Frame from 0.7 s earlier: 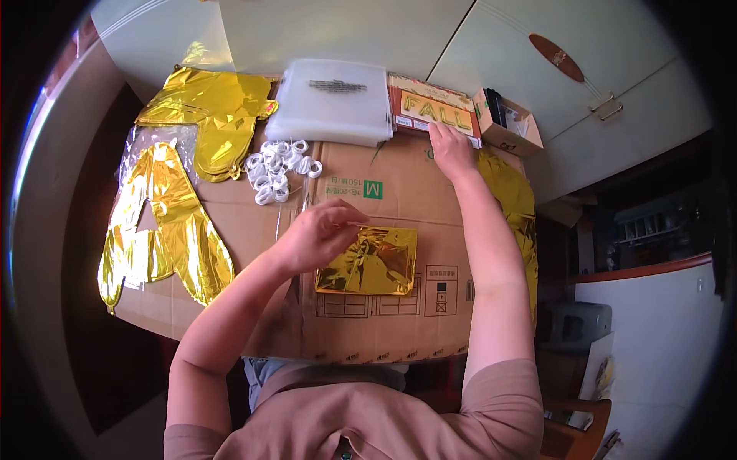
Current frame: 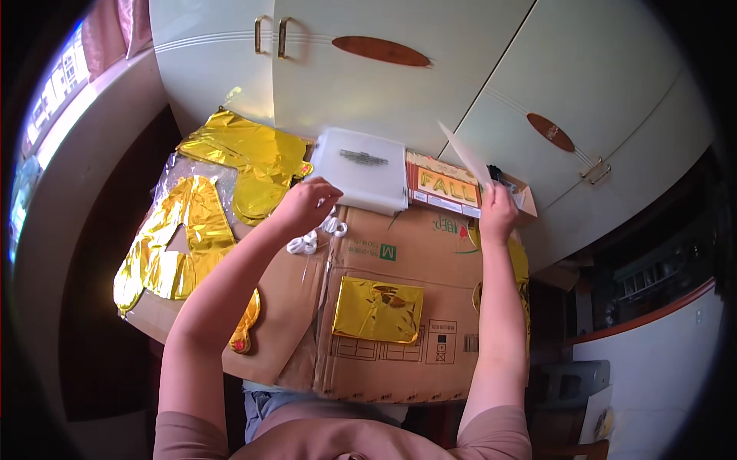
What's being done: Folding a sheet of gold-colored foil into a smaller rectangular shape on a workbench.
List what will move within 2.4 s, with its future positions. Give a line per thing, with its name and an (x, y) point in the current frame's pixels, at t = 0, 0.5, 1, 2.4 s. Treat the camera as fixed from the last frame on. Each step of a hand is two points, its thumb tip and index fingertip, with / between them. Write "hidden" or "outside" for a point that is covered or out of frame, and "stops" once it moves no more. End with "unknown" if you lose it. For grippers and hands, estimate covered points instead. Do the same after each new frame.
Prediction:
printed FALL card with gray back: (468, 158) (431, 224) (308, 355) (263, 394)
left hand: (337, 200)/(339, 196) (380, 185)/(398, 192) (261, 344)/(266, 330) (213, 377)/(218, 370)
right hand: (488, 185)/(490, 190) (472, 241)/(469, 232) (351, 375)/(346, 376) (290, 390)/(292, 395)

